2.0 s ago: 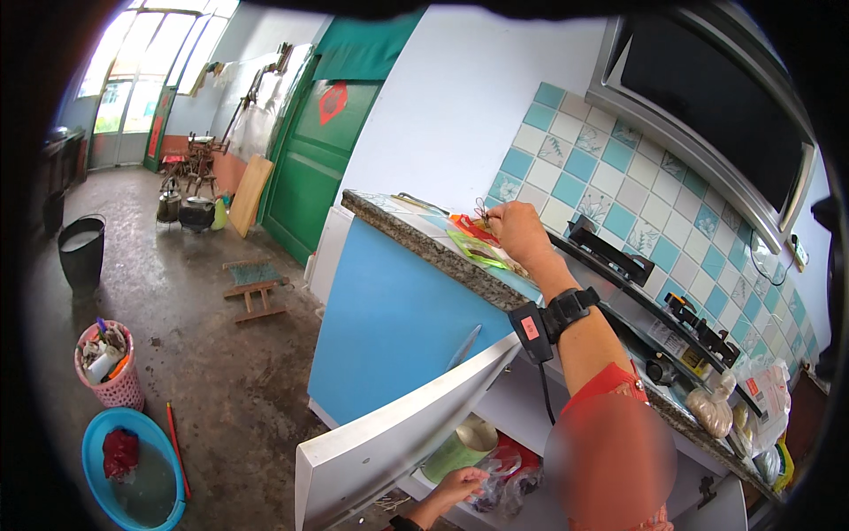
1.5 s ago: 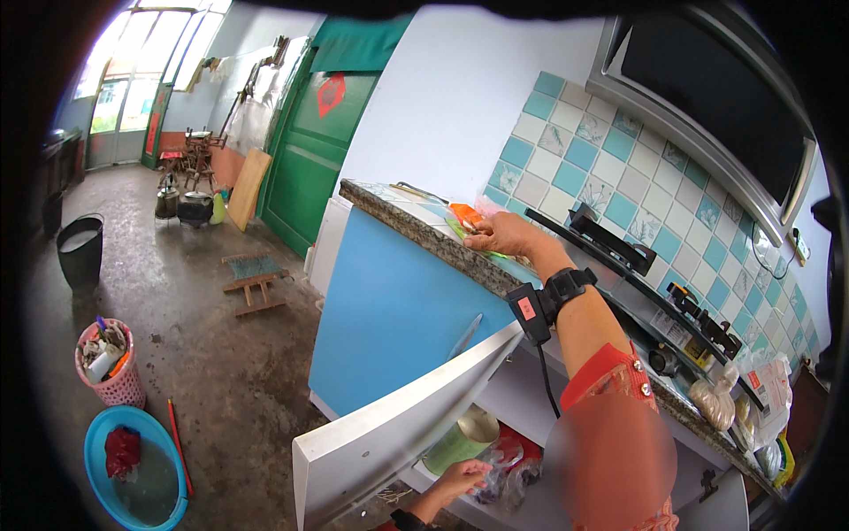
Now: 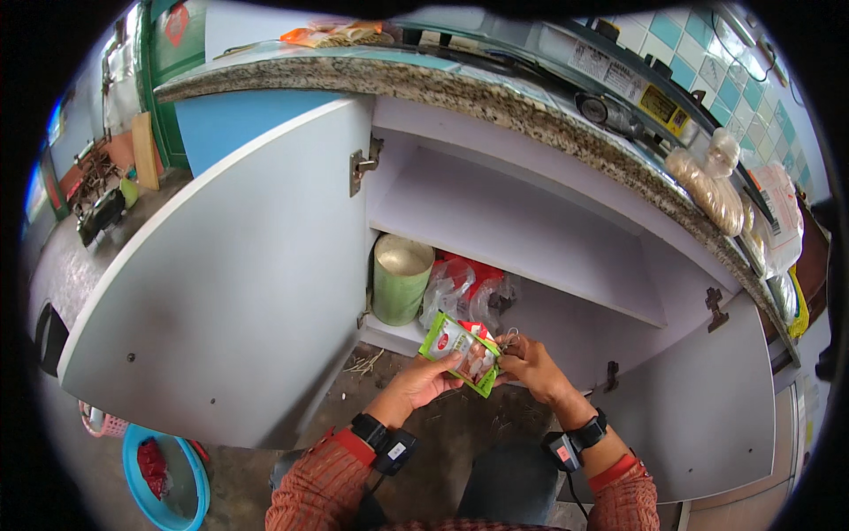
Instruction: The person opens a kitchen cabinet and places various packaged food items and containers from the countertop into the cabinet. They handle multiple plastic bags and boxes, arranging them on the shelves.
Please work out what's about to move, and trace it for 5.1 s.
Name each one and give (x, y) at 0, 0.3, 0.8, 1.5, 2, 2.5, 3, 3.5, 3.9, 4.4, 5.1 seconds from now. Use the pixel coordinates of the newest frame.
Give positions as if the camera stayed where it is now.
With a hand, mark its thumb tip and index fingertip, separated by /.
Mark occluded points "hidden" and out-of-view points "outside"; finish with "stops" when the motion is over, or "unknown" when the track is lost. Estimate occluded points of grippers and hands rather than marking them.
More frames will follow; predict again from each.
green and red seasoning packets: (463, 352) (489, 373) (557, 373) (592, 347) (595, 350) (588, 347) (582, 348) (581, 350) (580, 348) (480, 354) (423, 318)
left hand: (457, 355)/(463, 344) (478, 376)/(482, 371) (445, 373)/(448, 367) (438, 383)/(443, 380) (440, 385)/(445, 382) (438, 385)/(442, 382) (439, 387)/(444, 383) (440, 387)/(445, 385) (446, 388)/(451, 384) (445, 377)/(445, 367) (416, 357)/(409, 348)
right hand: (499, 358)/(493, 345) (502, 384)/(502, 371) (558, 379)/(562, 381) (589, 357)/(595, 361) (599, 365)/(615, 359) (572, 363)/(575, 357) (579, 362)/(583, 354) (565, 369)/(580, 358) (581, 366)/(579, 357) (494, 367)/(482, 360) (425, 322)/(426, 322)

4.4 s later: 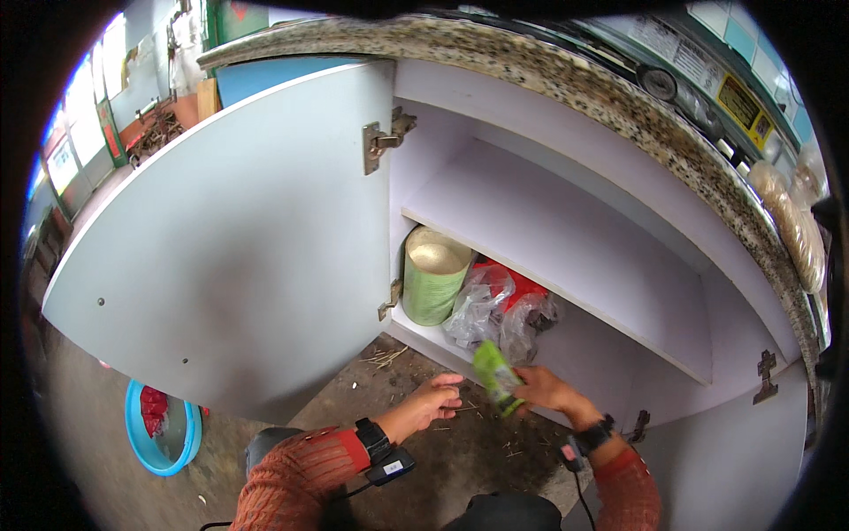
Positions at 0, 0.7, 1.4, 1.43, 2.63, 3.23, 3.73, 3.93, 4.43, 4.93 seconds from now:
green and red seasoning packets: (497, 377) (451, 323) (448, 333) (448, 333) (449, 320) (451, 321) (448, 320) (447, 321) (447, 321) hidden
left hand: (458, 392)/(462, 380) (434, 364)/(431, 352) (427, 358)/(427, 348) (427, 358)/(427, 347) (421, 354)/(422, 342) (422, 354)/(424, 342) (425, 353)/(427, 344) (426, 348)/(428, 342) (429, 324)/(436, 322) (437, 321)/(449, 313)
right hand: (513, 393)/(502, 382) (454, 328)/(456, 328) (440, 341)/(446, 335) (439, 339)/(447, 334) (461, 316)/(465, 321) (464, 305)/(467, 305) (458, 331)/(456, 323) (456, 330)/(456, 324) (372, 207)/(345, 186) (352, 12)/(370, 9)

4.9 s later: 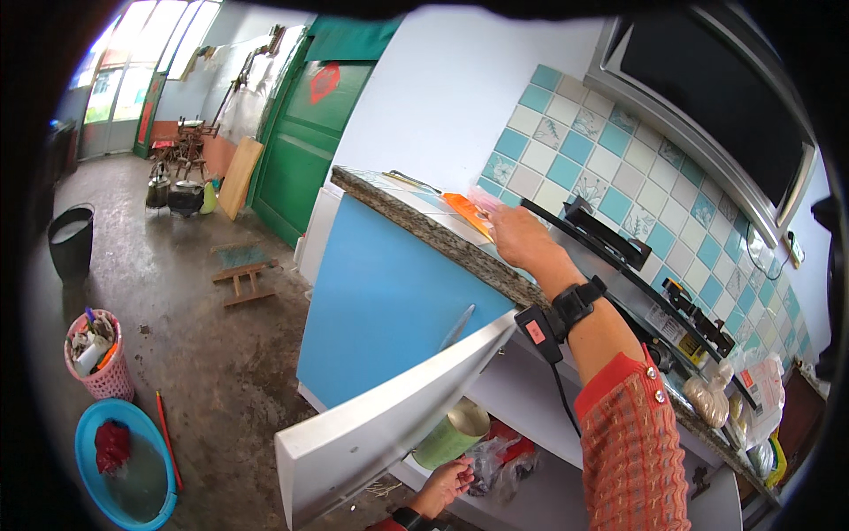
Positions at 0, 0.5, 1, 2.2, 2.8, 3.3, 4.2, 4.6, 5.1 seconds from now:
orange and blue-white long packets: (468, 212) (468, 212) (466, 215) (484, 278) (481, 297) (487, 300) (460, 497) (446, 502) (474, 514)
clear bag with pink contents: (486, 200) (486, 200) (484, 199) (520, 237) (496, 222) (669, 244) outside (578, 500) (578, 489)
left hand: (464, 466)/(471, 461) (465, 459)/(473, 458) (467, 455)/(473, 454) (543, 282)/(544, 280) (543, 310)/(538, 298) (548, 327)/(532, 298) outside/(467, 530) outside/(450, 529) outside
right hand: (494, 234)/(500, 233) (493, 236)/(515, 241) (490, 238)/(500, 231) (579, 352)/(560, 305) (522, 271)/(532, 256) (715, 316)/(705, 308) outside (587, 503)/(583, 502) (514, 527)/(522, 495)

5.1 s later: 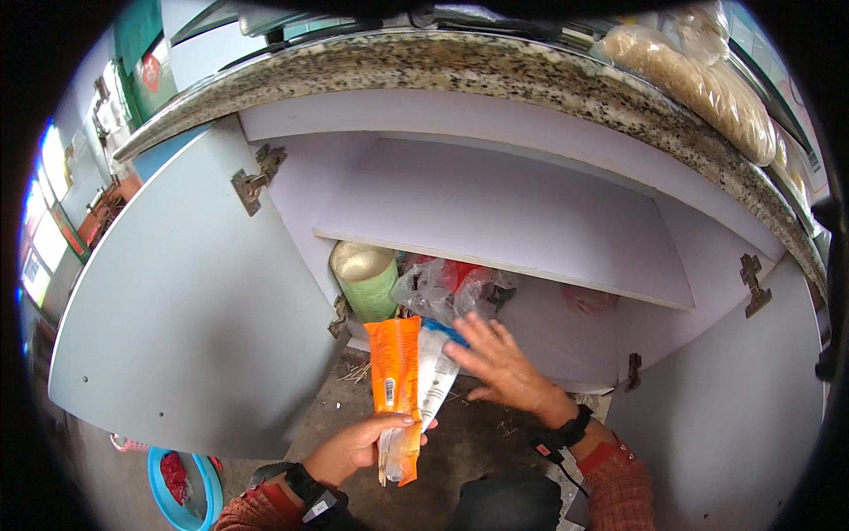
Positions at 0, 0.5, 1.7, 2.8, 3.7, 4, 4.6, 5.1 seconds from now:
orange and blue-white long packets: (409, 385) (418, 436) (386, 203) (364, 204) (354, 198) stops
knotted clear bag of grain: (692, 82) (692, 82) (692, 82) (692, 82) (692, 82) (665, 87) (820, 236) (471, 227)
left hand: (408, 420)/(424, 410) (414, 443)/(440, 456) (358, 380)/(407, 386) (373, 381)/(414, 389) (383, 384)/(419, 390) (387, 380)/(422, 389) stops
right hand: (479, 387)/(453, 346) (430, 428)/(400, 419) (382, 176)/(386, 174) (370, 217)/(386, 201) (750, 100)/(753, 87) (689, 63)/(715, 60) unknown

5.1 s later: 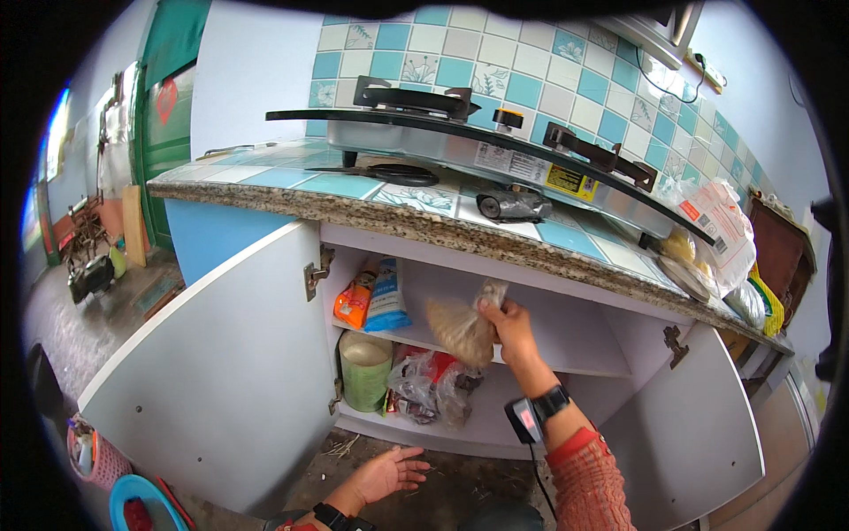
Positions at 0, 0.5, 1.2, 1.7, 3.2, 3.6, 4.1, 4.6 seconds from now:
knotted clear bag of grain: (466, 328) (431, 318) stops
roll of black trash bags: (513, 206) (513, 206) (513, 206) (511, 210) (397, 433) (371, 424) (366, 419) (375, 420)
left hand: (396, 448)/(421, 452) (398, 448)/(421, 452) (399, 446)/(424, 451) (400, 448)/(425, 452) (398, 442)/(391, 430) (365, 423)/(371, 417) (358, 421)/(377, 418) (367, 423)/(378, 421)
right hand: (480, 304)/(482, 309) (459, 300)/(453, 299) (522, 211)/(501, 180) (536, 226)/(530, 200) (435, 431)/(432, 425) (388, 454)/(396, 447) (381, 446)/(391, 434) (392, 443)/(390, 450)

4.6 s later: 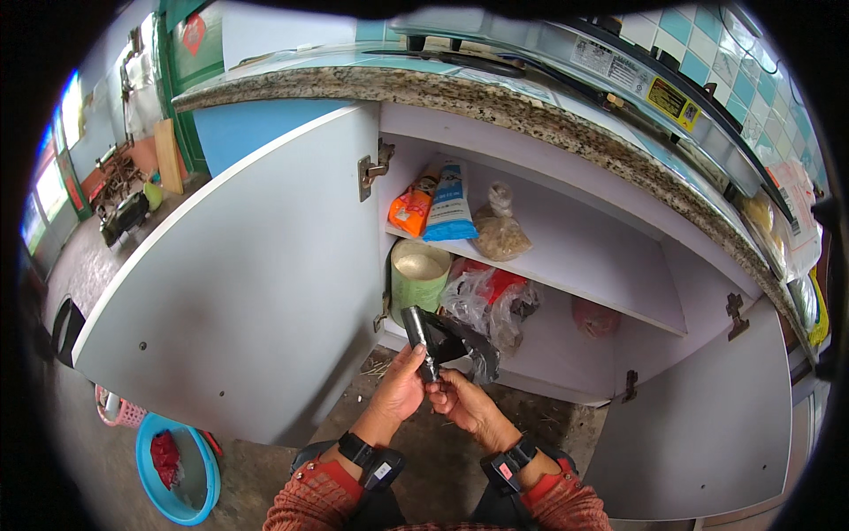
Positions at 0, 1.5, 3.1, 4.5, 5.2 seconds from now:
roll of black trash bags: (424, 342) (429, 361) (419, 348) (677, 301) (713, 312)
right hand: (440, 370)/(437, 377) (435, 381)/(438, 365) (438, 376)/(434, 354) (679, 318)/(682, 317) (770, 300)/(765, 313)

